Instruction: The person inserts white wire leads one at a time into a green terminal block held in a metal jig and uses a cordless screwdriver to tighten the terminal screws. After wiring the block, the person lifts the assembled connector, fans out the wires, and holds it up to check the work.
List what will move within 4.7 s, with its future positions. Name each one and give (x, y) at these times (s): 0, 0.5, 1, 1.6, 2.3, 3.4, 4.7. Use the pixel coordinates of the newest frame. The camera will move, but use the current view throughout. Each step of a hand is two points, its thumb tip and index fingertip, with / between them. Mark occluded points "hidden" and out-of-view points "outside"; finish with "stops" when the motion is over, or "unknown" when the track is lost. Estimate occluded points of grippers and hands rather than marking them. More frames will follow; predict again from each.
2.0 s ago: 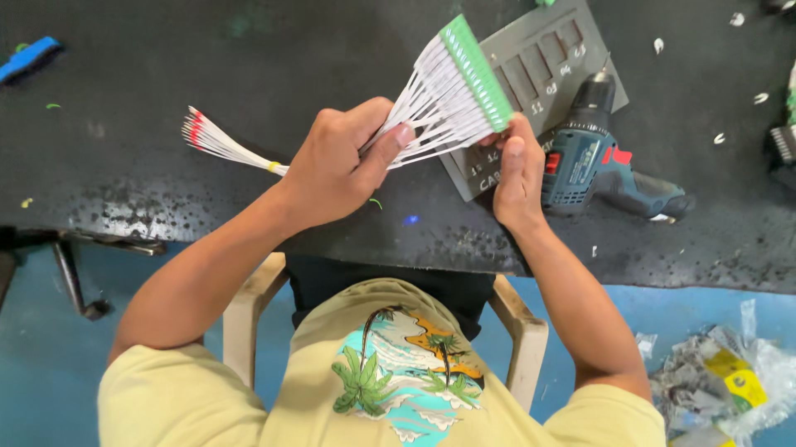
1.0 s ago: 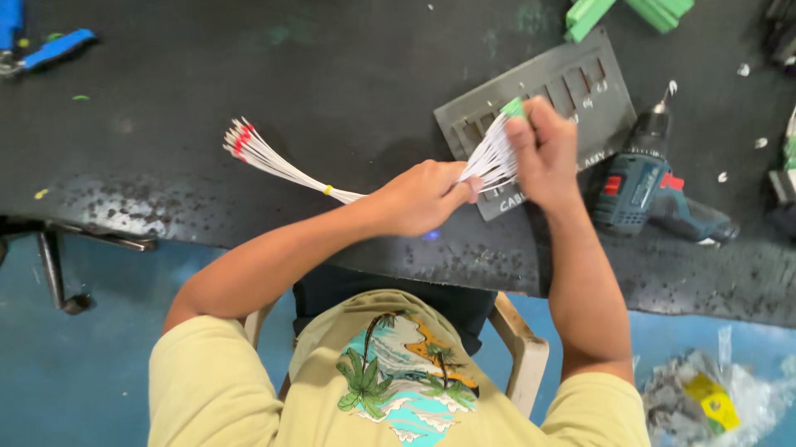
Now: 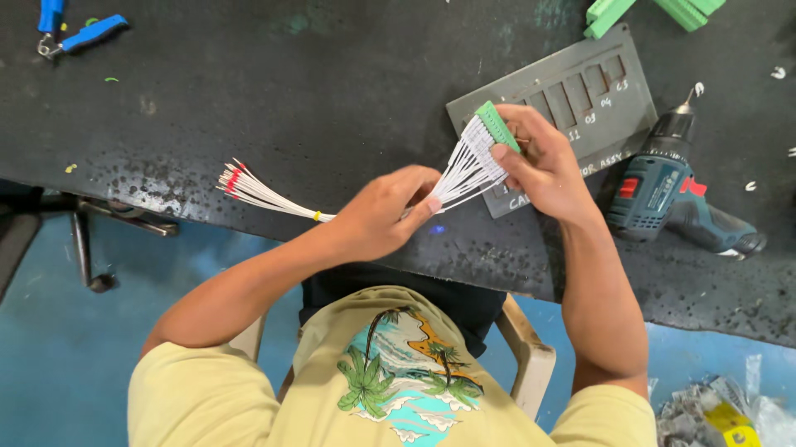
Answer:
green terminal block with white wires: (473, 159) (487, 144) (491, 164) stops
left hand: (438, 202)/(440, 188) (473, 113)/(475, 115) (465, 146)/(450, 149) (470, 143)/(451, 147) (478, 144)/(457, 151) (484, 151)/(481, 152) (478, 155)/(487, 145)
right hand: (493, 148)/(487, 117) (533, 126)/(528, 101) (547, 143)/(527, 131) (543, 136)/(522, 129) (546, 138)/(523, 128) (542, 139)/(522, 128) (538, 140)/(520, 127)

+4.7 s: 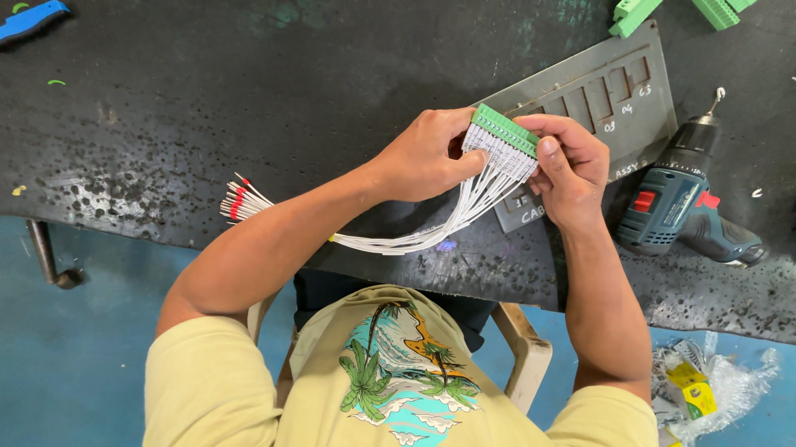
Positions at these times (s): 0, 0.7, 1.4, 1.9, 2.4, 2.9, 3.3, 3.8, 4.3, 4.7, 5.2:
left hand: (482, 154)/(491, 143) (483, 153)/(495, 140) (486, 153)/(494, 144) (491, 156)/(499, 143) (492, 156)/(494, 150) (486, 158)/(493, 150) (496, 160)/(499, 150) (499, 165)/(502, 153) stops

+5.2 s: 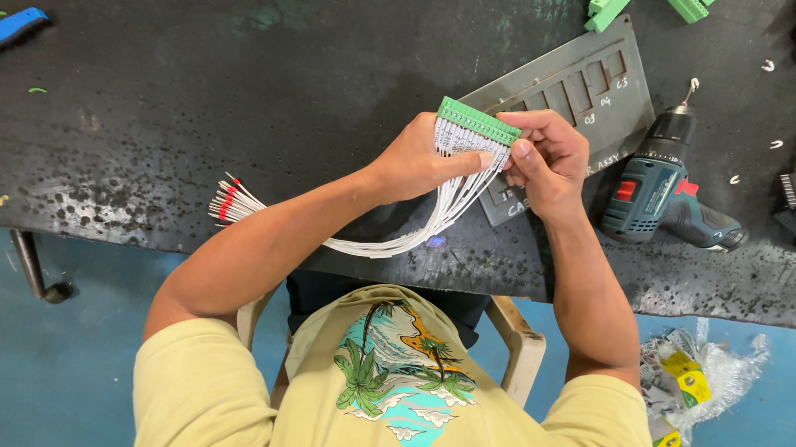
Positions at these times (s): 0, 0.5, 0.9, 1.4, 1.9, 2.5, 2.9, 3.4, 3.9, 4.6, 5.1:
left hand: (482, 161)/(491, 155) (482, 159)/(489, 153) (487, 167)/(494, 157) (489, 171)/(495, 160) (490, 170)/(497, 158) (490, 173)/(495, 160) (490, 175)/(499, 159) (485, 172)/(496, 154) (469, 154)/(488, 142) stops
right hand: (519, 142)/(507, 118) (522, 140)/(506, 117) (522, 142)/(508, 120) (523, 144)/(508, 122) (519, 146)/(510, 121) (522, 143)/(508, 122) (535, 139)/(509, 121) (539, 138)/(527, 123) stops

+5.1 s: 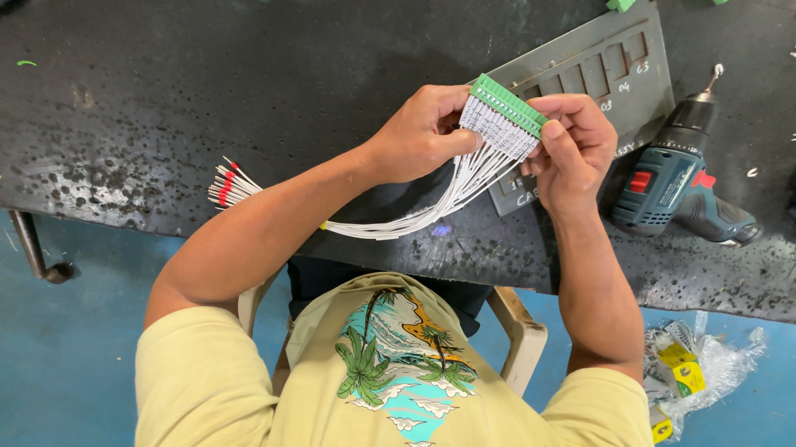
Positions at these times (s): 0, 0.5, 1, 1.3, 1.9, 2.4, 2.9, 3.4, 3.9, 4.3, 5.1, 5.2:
left hand: (478, 140)/(500, 125) (480, 134)/(500, 128) (483, 129)/(496, 122) (481, 128)/(486, 121) (486, 124)/(488, 120) (494, 125)/(502, 117) (489, 127)/(495, 118) (490, 130)/(494, 125) (494, 137)/(502, 127) stops

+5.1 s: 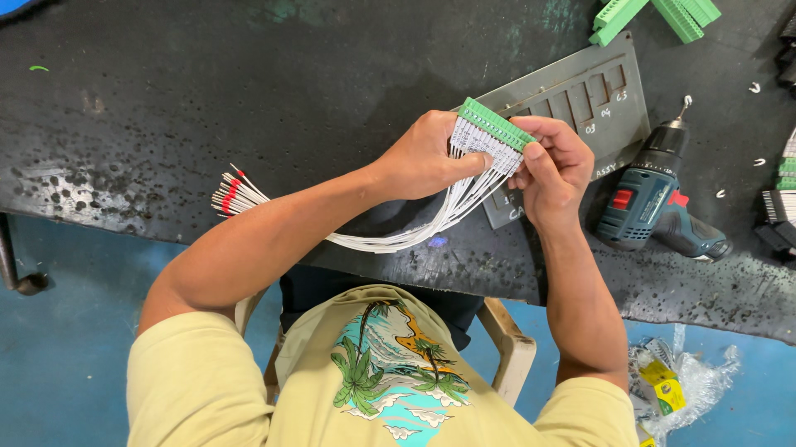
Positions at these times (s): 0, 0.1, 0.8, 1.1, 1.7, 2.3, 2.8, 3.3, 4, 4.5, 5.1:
left hand: (486, 161)/(493, 148) (487, 159)/(495, 148) (490, 166)/(500, 154) (485, 161)/(493, 146) (486, 162)/(495, 145) (488, 165)/(497, 151) (491, 169)/(498, 160) (491, 170)/(497, 160) (495, 174)/(501, 160) (494, 175)/(499, 161) (485, 194)/(489, 201)

